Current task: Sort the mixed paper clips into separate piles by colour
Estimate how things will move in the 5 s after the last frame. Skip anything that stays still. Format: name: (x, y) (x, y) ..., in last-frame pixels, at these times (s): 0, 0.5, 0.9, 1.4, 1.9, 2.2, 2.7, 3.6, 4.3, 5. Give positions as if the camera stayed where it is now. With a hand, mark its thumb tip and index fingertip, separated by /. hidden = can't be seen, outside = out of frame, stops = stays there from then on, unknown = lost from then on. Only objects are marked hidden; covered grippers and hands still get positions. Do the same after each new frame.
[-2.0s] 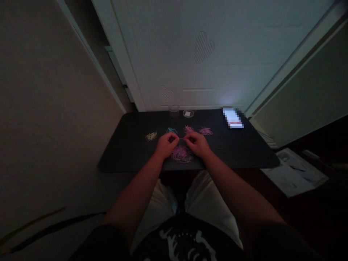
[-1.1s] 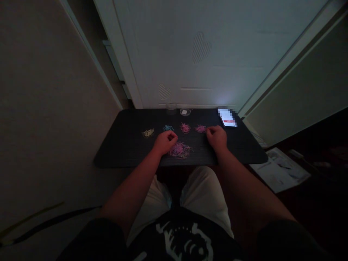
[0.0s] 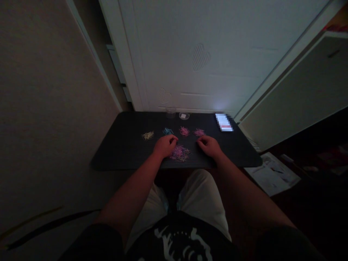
left hand: (176, 141)/(178, 141) (175, 138)/(178, 141) (177, 140)/(179, 142) (179, 148)/(181, 143) (180, 145)/(180, 145) (180, 145)/(180, 146) (173, 137)/(178, 140) (179, 144)/(181, 143) stops
right hand: (198, 142)/(197, 143) (187, 152)/(187, 151) (187, 147)/(187, 149) (181, 143)/(181, 145) (189, 148)/(189, 148) (188, 151)/(188, 151) (186, 149)/(186, 149) (184, 144)/(184, 144) (180, 140)/(180, 142) (180, 142)/(179, 142)

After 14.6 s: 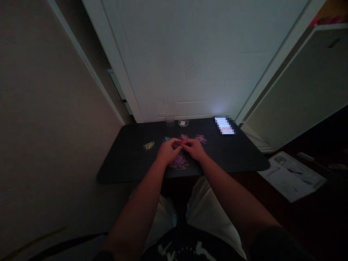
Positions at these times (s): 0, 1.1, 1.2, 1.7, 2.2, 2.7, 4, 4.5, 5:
blue paper clip: (182, 146) (177, 146) (177, 146) (177, 145) (176, 145) (171, 142) hidden hidden hidden
green paper clip: hidden (179, 146) (179, 145) (180, 144) (186, 141) (188, 142) hidden hidden hidden
left hand: (181, 148)/(181, 143) (176, 147)/(174, 146) (175, 147)/(174, 146) (176, 147)/(174, 146) (176, 147)/(174, 146) (171, 142)/(168, 141) (174, 144)/(175, 146) (178, 150)/(178, 151) (179, 152)/(180, 149)
right hand: (181, 146)/(180, 146) (180, 146)/(181, 148) (180, 146)/(181, 148) (181, 144)/(183, 146) (185, 142)/(187, 143) (188, 140)/(190, 141) (196, 154)/(194, 154) (195, 160)/(195, 161) (185, 150)/(186, 153)

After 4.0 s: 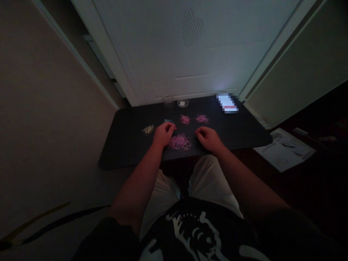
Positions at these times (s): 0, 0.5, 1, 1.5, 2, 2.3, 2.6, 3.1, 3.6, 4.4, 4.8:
left hand: (174, 126)/(175, 127) (178, 131)/(179, 132) (179, 133)/(181, 131) (178, 136)/(181, 132) (179, 132)/(179, 129) stops
right hand: (197, 134)/(195, 135) (197, 141)/(196, 142) (186, 131)/(187, 134) (182, 131)/(182, 134) (182, 129)/(182, 131) (181, 129)/(181, 130) (182, 129)/(183, 130) (181, 130)/(182, 131) stops

